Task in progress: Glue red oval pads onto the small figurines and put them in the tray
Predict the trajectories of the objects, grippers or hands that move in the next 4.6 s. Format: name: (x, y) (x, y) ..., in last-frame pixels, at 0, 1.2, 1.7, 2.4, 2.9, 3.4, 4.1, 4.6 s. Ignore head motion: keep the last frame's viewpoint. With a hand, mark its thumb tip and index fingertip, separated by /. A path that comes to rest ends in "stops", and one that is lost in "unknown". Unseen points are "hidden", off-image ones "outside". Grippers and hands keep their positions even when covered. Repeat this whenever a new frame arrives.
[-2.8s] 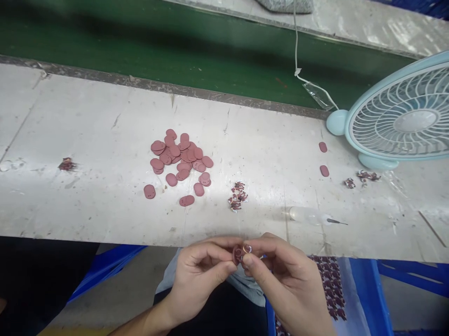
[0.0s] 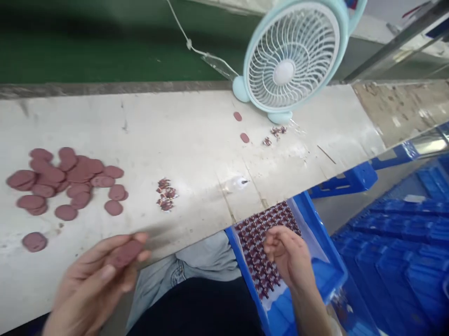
translucent glue bottle: (235, 184) (217, 239) (225, 222) (233, 204) (232, 181) stops
small red and white figurine: (168, 193) (168, 193) (168, 193) (168, 193) (168, 193) (185, 201) (158, 252) (161, 250)
red oval pad: (127, 253) (137, 252) (136, 253) (128, 257) (104, 266) (87, 277) (105, 272) (110, 272)
left hand: (125, 257)/(126, 238) (159, 256)/(170, 235) (157, 256)/(169, 235) (154, 255)/(164, 235) (135, 259)/(148, 240) (126, 266)/(136, 246) (146, 268)/(141, 246) (149, 269)/(145, 251)
right hand: (282, 230)/(266, 232) (185, 246)/(183, 224) unknown

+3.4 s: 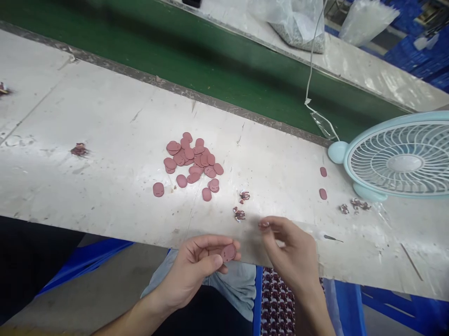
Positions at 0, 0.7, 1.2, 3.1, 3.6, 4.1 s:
small red and white figurine: (265, 225) (247, 259) (250, 259) outside outside hidden
red oval pad: (228, 253) (239, 259) (243, 261) hidden hidden hidden
red oval pad: (206, 194) (206, 194) (206, 194) hidden hidden (201, 244)
left hand: (226, 255)/(231, 242) (238, 268)/(240, 246) (240, 270)/(241, 252) unknown
right hand: (265, 231)/(261, 226) (249, 261)/(247, 259) (251, 266)/(249, 262) outside outside (330, 321)/(313, 307)

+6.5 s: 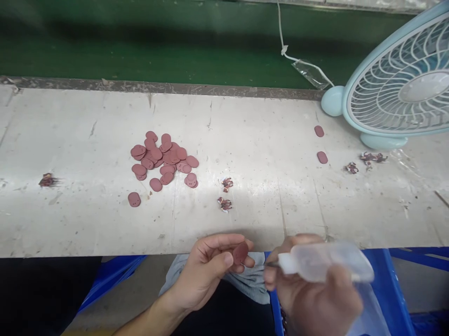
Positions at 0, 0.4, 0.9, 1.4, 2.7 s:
translucent glue bottle: (325, 262) (300, 215) stops
small red and white figurine: (225, 203) (225, 203) (227, 212) (220, 247) (229, 249)
red oval pad: (239, 254) (215, 244) (196, 246) (211, 249) (220, 250)
left hand: (235, 252)/(242, 238) (208, 246)/(214, 234) (192, 252)/(197, 234) (208, 261)/(207, 250) (218, 259)/(217, 262)
right hand: (327, 237)/(289, 232) (299, 256)/(272, 234) (225, 219)/(221, 221) (220, 253)/(212, 250) (228, 259)/(222, 253)

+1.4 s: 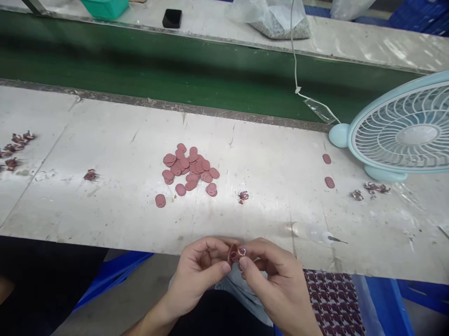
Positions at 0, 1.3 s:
left hand: (230, 264)/(228, 253) (238, 262)/(238, 265)
right hand: (241, 256)/(235, 253) (247, 264)/(246, 256)

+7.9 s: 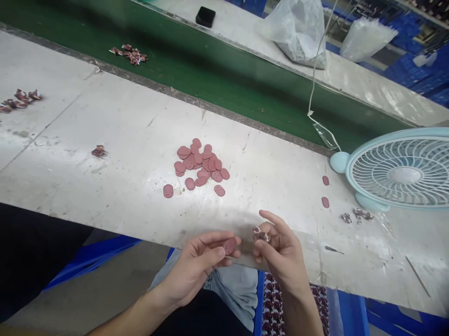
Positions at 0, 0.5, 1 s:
small red and white figurine: (261, 235) (250, 259) (246, 254)
red oval pad: (229, 246) (234, 250) (237, 253)
left hand: (227, 245)/(233, 234) (233, 257)/(236, 237) (238, 262)/(238, 248)
right hand: (255, 236)/(256, 221) (252, 263)/(251, 256) (246, 261)/(247, 255)

